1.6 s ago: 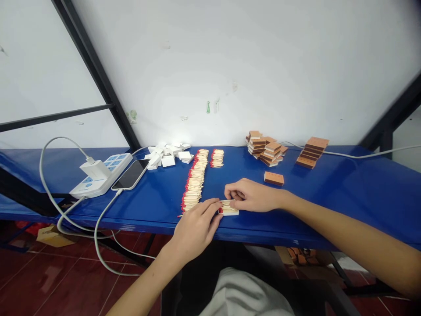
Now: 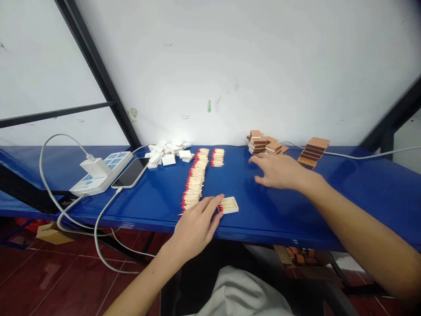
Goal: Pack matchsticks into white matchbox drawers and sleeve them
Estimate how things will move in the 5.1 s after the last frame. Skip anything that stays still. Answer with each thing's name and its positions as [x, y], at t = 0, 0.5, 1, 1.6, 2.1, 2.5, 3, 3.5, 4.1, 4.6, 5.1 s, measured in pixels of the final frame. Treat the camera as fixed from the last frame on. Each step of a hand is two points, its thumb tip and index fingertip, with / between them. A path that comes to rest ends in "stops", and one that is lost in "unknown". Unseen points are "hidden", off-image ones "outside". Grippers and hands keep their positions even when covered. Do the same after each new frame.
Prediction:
white matchbox drawer filled with matches: [228, 205] [223, 202] [223, 203] [225, 206] [224, 218] [245, 167] hidden hidden hidden hidden hidden
orange-brown matchbox sleeve: [257, 190] [243, 200] [237, 194] [236, 199] [231, 213] [254, 165] [309, 156] stops
left hand: [220, 213]/[225, 197] [220, 212]/[221, 197] [219, 212]/[221, 200] [221, 214]/[223, 202] [234, 229]/[224, 204] [230, 223]/[226, 203] [223, 218]/[225, 210] [222, 217]/[225, 210] [192, 173]/[197, 174] [181, 158]/[184, 154] [184, 159]/[188, 155]
right hand: [256, 176]/[250, 165] [244, 212]/[230, 194] [237, 206]/[229, 194] [237, 210]/[228, 198] [236, 230]/[229, 215] [253, 174]/[248, 166] [305, 163]/[306, 160] [306, 160]/[306, 161] [269, 170]/[267, 172] [235, 165]/[232, 165] [268, 145]/[274, 145]

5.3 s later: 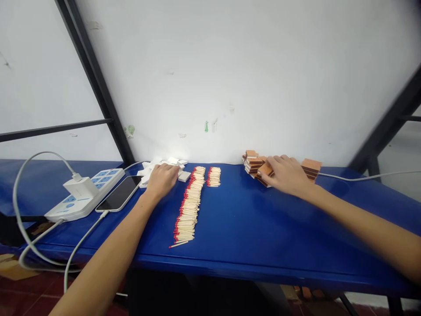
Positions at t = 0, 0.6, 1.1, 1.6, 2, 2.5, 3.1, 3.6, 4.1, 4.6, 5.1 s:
empty white matchbox drawer: [164, 178] [228, 237] stops
orange-brown matchbox sleeve: [265, 169] [263, 195] stops
left hand: [177, 171]/[179, 170] [215, 231]/[219, 222] [241, 297]/outside [220, 272]/[220, 281] [229, 268]/[237, 248] [234, 269]/[239, 245] stops
right hand: [260, 173]/[266, 169] [221, 190]/[216, 183] [214, 187]/[209, 174] [215, 187]/[211, 184] [215, 187]/[211, 184] [213, 188]/[208, 187] [213, 188]/[208, 188] [216, 187]/[209, 182] [218, 185]/[210, 180] [212, 184]/[208, 175] [214, 186]/[208, 175]

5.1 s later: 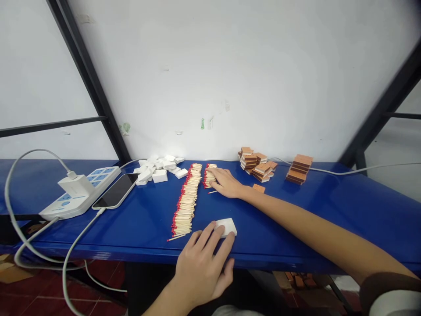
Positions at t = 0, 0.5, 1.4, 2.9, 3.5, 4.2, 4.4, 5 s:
right hand: [211, 181]/[206, 171] [211, 182]/[206, 175] [217, 180]/[211, 175] [218, 193]/[215, 193] [218, 193]/[217, 193] [217, 191]/[213, 193] stops

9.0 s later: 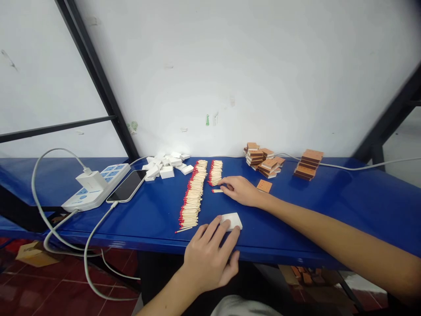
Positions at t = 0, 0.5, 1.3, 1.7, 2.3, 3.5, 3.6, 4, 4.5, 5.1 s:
right hand: [223, 188]/[217, 186] [223, 187]/[217, 186] [222, 187]/[217, 189] [223, 187]/[220, 190] [224, 187]/[222, 189] [222, 189]/[219, 191] [221, 189]/[218, 191] [220, 196]/[214, 195] stops

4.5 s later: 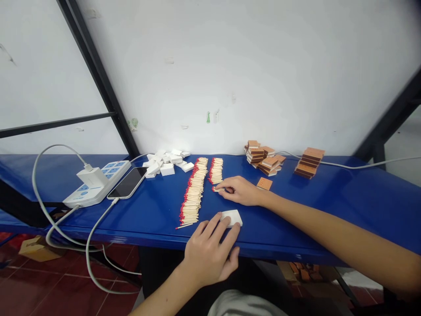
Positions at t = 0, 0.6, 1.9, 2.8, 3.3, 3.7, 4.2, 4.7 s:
right hand: [219, 192]/[214, 191] [220, 192]/[215, 190] [223, 188]/[215, 184] [223, 188]/[217, 184] [224, 187]/[219, 185] [229, 185]/[224, 185] [227, 186]/[223, 186] [226, 184]/[218, 183]

